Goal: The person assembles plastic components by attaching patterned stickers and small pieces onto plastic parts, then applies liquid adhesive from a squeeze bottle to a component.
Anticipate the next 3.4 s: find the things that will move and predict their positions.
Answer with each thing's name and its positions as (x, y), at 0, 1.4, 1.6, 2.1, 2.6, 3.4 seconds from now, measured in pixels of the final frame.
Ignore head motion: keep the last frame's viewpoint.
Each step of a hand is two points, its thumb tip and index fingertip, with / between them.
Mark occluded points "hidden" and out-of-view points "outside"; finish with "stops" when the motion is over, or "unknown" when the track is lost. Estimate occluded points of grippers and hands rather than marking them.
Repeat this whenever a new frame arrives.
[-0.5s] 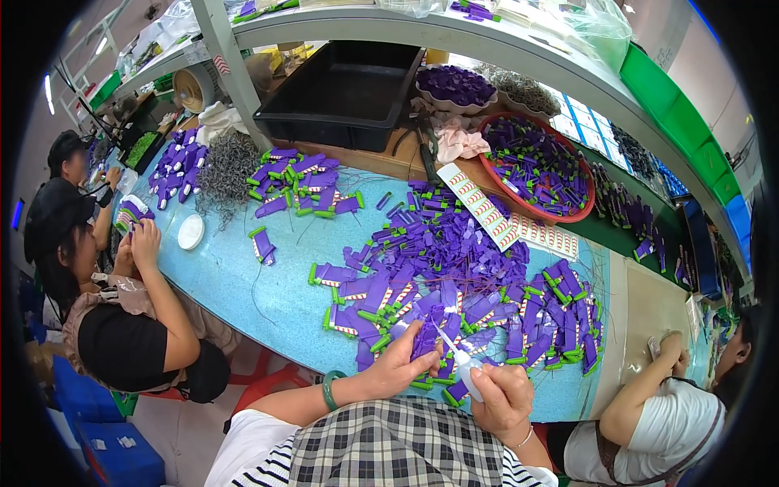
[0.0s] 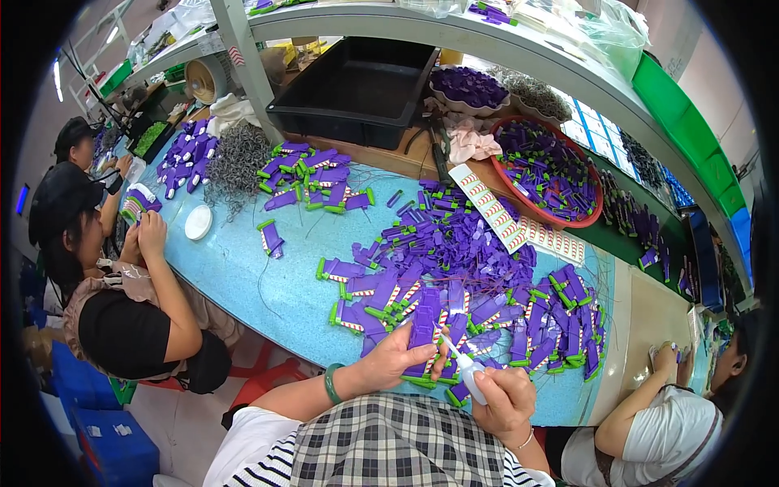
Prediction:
purple plastic part with green end: (424, 336) (429, 327) (420, 321) (418, 321) (421, 317) (356, 237)
left hand: (436, 347)/(447, 336) (440, 346)/(440, 321) (434, 342)/(444, 326) (431, 343)/(440, 324) (435, 336)/(432, 312) (371, 246)/(364, 224)
right hand: (476, 383)/(475, 377) (477, 390)/(469, 382) (476, 398)/(470, 383) (477, 391)/(466, 382) (473, 394)/(464, 389) (477, 393)/(475, 383)

